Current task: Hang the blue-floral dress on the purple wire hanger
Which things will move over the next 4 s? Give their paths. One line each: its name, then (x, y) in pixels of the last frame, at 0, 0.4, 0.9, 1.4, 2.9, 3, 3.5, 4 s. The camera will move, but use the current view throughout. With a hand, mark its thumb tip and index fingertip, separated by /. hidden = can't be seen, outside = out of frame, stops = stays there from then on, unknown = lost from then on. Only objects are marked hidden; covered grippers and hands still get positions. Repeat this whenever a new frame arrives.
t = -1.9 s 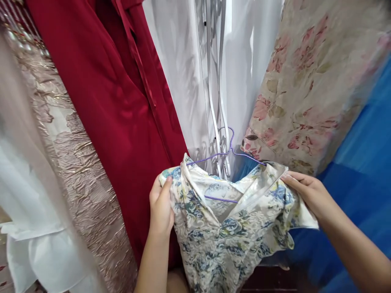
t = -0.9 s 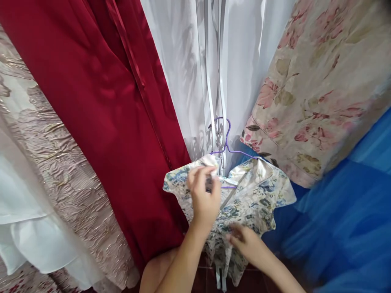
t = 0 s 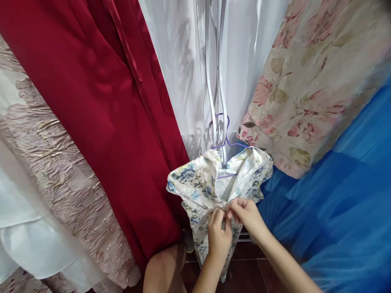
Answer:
blue-floral dress: (213, 199) (217, 209) (229, 220) (222, 207) (265, 271) (258, 270) (210, 226) (222, 221)
left hand: (225, 218)/(228, 222) (220, 243)/(230, 238) (229, 166)/(231, 171) (162, 165)/(162, 166) (222, 282)/(222, 269) (206, 272)/(211, 266) (166, 179)/(173, 181) (190, 169)/(195, 171)
right hand: (229, 203)/(230, 212) (229, 163)/(225, 168) (230, 174)/(233, 181) (231, 220)/(234, 225) (271, 230)/(269, 237) (276, 223)/(271, 226) (245, 186)/(241, 171) (236, 188)/(238, 198)

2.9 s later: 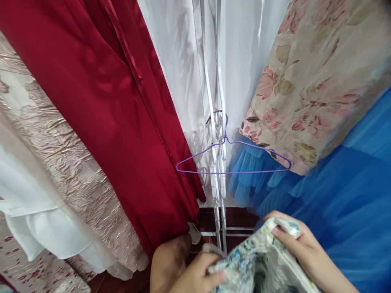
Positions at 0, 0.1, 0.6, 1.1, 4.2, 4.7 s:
blue-floral dress: (263, 265) (256, 264) (209, 219) (220, 215) (210, 241) (216, 239)
left hand: (221, 272)/(222, 260) (206, 262)/(211, 257) (166, 174)/(173, 176) (189, 165)/(195, 167) unknown
right hand: (269, 226)/(266, 232) (275, 219)/(269, 222) (244, 182)/(242, 167) (236, 184)/(237, 194) (231, 263)/(234, 268) (247, 274)/outside

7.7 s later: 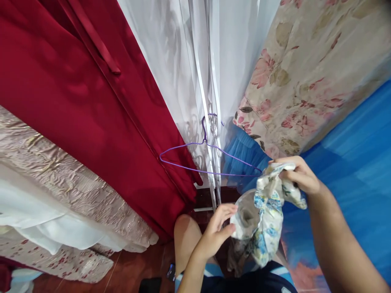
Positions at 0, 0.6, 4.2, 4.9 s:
blue-floral dress: (263, 216) (247, 200) (218, 201) (215, 192)
left hand: (238, 227)/(237, 215) (226, 220)/(227, 217) (173, 218)/(179, 214) (226, 224)/(230, 228)

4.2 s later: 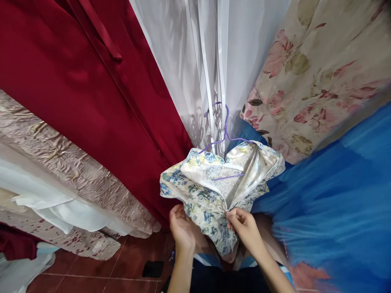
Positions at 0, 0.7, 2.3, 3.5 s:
blue-floral dress: (219, 197) (216, 188) (254, 181) (237, 215)
left hand: (173, 211)/(180, 207) (227, 221)/(230, 225) (244, 192)/(248, 198) (179, 191)/(179, 193)
right hand: (227, 211)/(231, 224) (234, 171)/(233, 180) (247, 197)/(248, 201) (269, 200)/(269, 202)

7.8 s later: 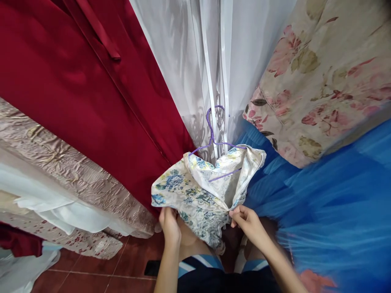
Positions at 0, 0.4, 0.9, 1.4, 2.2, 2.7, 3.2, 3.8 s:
blue-floral dress: (208, 199) (218, 190) (217, 190) (212, 190) (214, 198) (238, 231) (262, 217) (222, 196)
right hand: (229, 210)/(235, 220) (218, 218)/(224, 228) (220, 169)/(222, 176) (217, 174)/(220, 184) (223, 230)/(226, 235) (235, 238)/(229, 233) (282, 179)/(287, 184) (250, 169)/(239, 156)

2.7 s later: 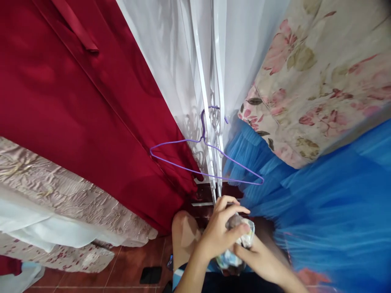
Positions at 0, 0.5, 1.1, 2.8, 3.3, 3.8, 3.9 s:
blue-floral dress: (237, 240) (261, 223) (219, 202) hidden hidden (221, 203) (225, 202)
purple wire hanger: (205, 155) (205, 155) (205, 155) hidden hidden (225, 160) (225, 160)
left hand: (250, 227)/(252, 219) (230, 238)/(227, 240) (158, 186)/(164, 187) unknown
right hand: (234, 247)/(228, 241) (281, 183)/(286, 188) (248, 173)/(236, 159) (341, 248)/(336, 243) (272, 245)/(263, 246) (223, 215)/(224, 219) (230, 206)/(233, 216)

